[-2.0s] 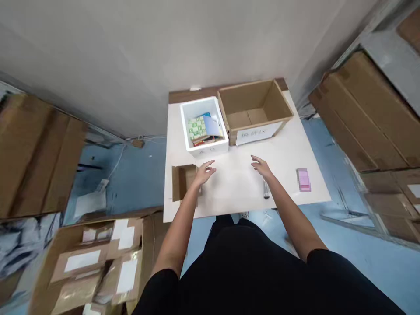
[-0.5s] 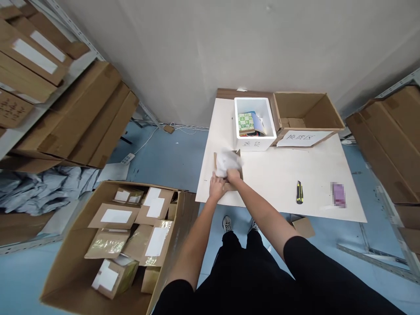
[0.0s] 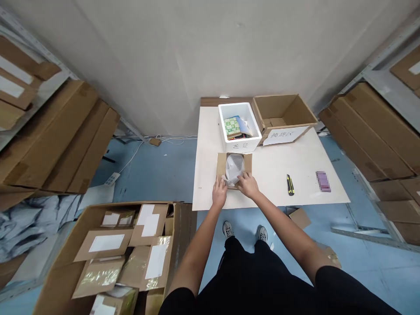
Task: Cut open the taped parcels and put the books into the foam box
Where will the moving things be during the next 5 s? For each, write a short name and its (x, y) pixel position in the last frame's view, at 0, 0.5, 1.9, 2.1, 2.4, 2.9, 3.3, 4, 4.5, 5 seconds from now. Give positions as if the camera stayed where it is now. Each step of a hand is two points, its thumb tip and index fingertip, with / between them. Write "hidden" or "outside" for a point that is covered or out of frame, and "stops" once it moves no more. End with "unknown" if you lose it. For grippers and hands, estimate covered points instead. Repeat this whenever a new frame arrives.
small open cardboard box: (234, 169) (304, 176) (314, 236) stops
empty translucent plastic wrap: (234, 168) (294, 172) hidden hidden hidden hidden hidden hidden (315, 234) (315, 234)
taped cardboard parcel with white label: (156, 262) (156, 262) (156, 262) (156, 262) (156, 262) (158, 253) (139, 260) (214, 189) (261, 173) (261, 172)
left hand: (227, 189)/(230, 188) (291, 192)/(295, 192) (279, 203)/(280, 192) (222, 226)/(217, 214) (165, 279)/(155, 270) (163, 271)/(151, 267) (145, 280)/(130, 280) (206, 206)/(201, 193) (254, 183)/(253, 172) (252, 180)/(251, 170)
right hand: (238, 186)/(236, 178) (302, 198)/(301, 198) (294, 199)/(291, 186) (235, 216)/(228, 205) (172, 255)/(159, 250) (175, 241)/(163, 233) (154, 243)/(145, 240) (231, 193)/(228, 185) (273, 187)/(270, 177) (269, 183)/(267, 170)

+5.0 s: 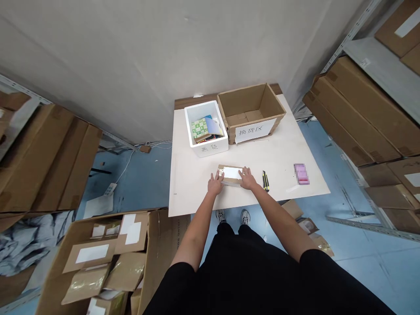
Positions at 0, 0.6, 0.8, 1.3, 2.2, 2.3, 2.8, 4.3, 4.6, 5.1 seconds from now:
taped cardboard parcel with white label: (231, 175) (218, 179) (222, 179) (234, 178) (235, 178) (234, 177) (237, 177) (229, 179) stops
black and yellow utility knife: (266, 181) (266, 181) (266, 181) (262, 181) (235, 172) (235, 172) (245, 185) (253, 181) (252, 182) (250, 184)
left hand: (222, 184)/(222, 174) (217, 190)/(213, 170) (223, 191)/(217, 170) (236, 187)/(227, 169) (239, 189)/(231, 169) (238, 189)/(231, 169) (238, 188)/(231, 169) (235, 187)/(236, 176) stops
right hand: (239, 185)/(238, 171) (227, 190)/(226, 178) (247, 177)/(248, 166) (262, 184)/(266, 177) (238, 175)/(233, 167) (238, 176)/(233, 168) (247, 194)/(242, 185) (251, 177)/(250, 172) (250, 180)/(248, 175) (248, 180)/(246, 176)

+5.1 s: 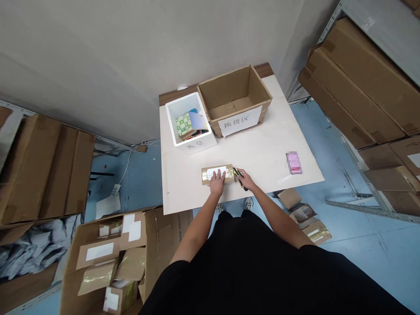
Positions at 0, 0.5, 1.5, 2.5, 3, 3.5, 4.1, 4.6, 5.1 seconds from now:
taped cardboard parcel with white label: (217, 174) (218, 174) (216, 172) (216, 171) (216, 172) (218, 176) (213, 170) (195, 171) (194, 173)
black and yellow utility knife: (240, 178) (243, 182) (224, 151) (239, 175) (238, 179) (238, 174) (229, 161) (208, 177) (204, 181)
left hand: (225, 182)/(225, 171) (225, 182)/(225, 172) (211, 182)/(210, 173) (224, 179)/(218, 168) (225, 179)/(218, 168) (226, 185)/(221, 172) (216, 186)/(211, 178) (190, 181)/(188, 174) unknown
right hand: (237, 175)/(236, 170) (240, 182)/(237, 175) (216, 158)/(225, 147) (237, 173)/(237, 169) (235, 178)/(234, 173) (231, 176)/(240, 169) (221, 163)/(229, 160) (202, 172)/(208, 175) (200, 179)/(205, 178)

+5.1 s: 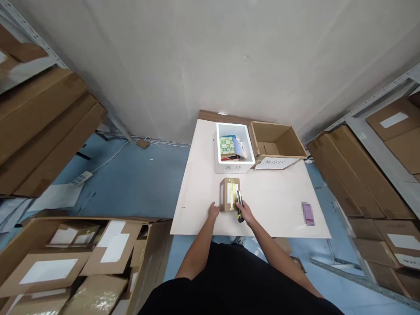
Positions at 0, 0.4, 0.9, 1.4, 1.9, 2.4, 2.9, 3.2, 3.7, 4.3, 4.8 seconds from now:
taped cardboard parcel with white label: (230, 194) (229, 194) (236, 195) (235, 195) (235, 195) (240, 196) (252, 199) stops
black and yellow utility knife: (240, 206) (238, 201) (238, 186) (235, 185) (237, 193) (261, 220) (271, 195) (274, 203) (273, 205) stops
right hand: (238, 202)/(237, 203) (236, 200)/(237, 202) (238, 189)/(237, 183) (235, 187)/(236, 185) (235, 198)/(238, 195) (253, 215)/(257, 216) (261, 198)/(270, 197) (273, 199)/(271, 200) (270, 202)/(272, 207) stops

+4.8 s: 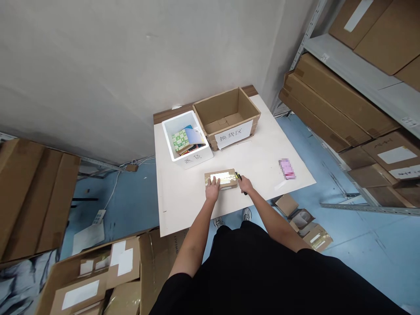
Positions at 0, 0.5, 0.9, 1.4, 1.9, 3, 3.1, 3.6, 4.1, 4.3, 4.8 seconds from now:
taped cardboard parcel with white label: (221, 180) (221, 180) (221, 180) (221, 181) (221, 181) (231, 181) (233, 181) (228, 176) stops
black and yellow utility knife: (240, 180) (240, 179) (240, 179) (239, 178) (240, 183) (238, 163) (243, 165) (242, 164) (253, 178) (251, 176) (253, 182)
left hand: (220, 187)/(220, 179) (220, 187)/(220, 179) (220, 187)/(221, 179) (220, 188)/(221, 179) (220, 188)/(221, 179) (227, 193)/(226, 188) (225, 191)/(227, 184) (236, 188)/(233, 175) (239, 182)/(231, 174) stops
right hand: (237, 178)/(239, 182) (237, 178)/(239, 181) (237, 178)/(239, 181) (236, 179)/(238, 181) (238, 188)/(240, 188) (234, 169)/(240, 166) (236, 172)/(242, 169) (238, 174)/(242, 168) (250, 176)/(250, 180) (247, 175)/(248, 179) (249, 183)/(252, 186)

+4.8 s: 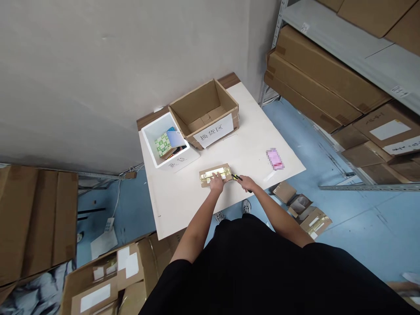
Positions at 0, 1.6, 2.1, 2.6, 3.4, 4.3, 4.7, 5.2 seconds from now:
taped cardboard parcel with white label: (215, 175) (196, 189) (197, 189) (197, 194) (184, 193) (184, 191) (183, 191) (166, 197)
translucent plastic-wrapped packet: hidden (174, 199) (174, 199) (174, 199) (172, 199) (173, 200) (164, 203) (148, 194)
left hand: (226, 180)/(218, 173) (185, 191)/(184, 187) (196, 197)/(199, 198) (203, 210)/(201, 205) (186, 209)/(187, 207) (187, 209)/(188, 206) (186, 208)/(188, 206) (170, 212)/(171, 213)
right hand: (235, 180)/(239, 183) (196, 186)/(203, 171) (206, 182)/(206, 176) (201, 184)/(191, 176) (187, 199)/(181, 189) (193, 202)/(186, 192) (187, 197)/(181, 189) (194, 183)/(184, 173)

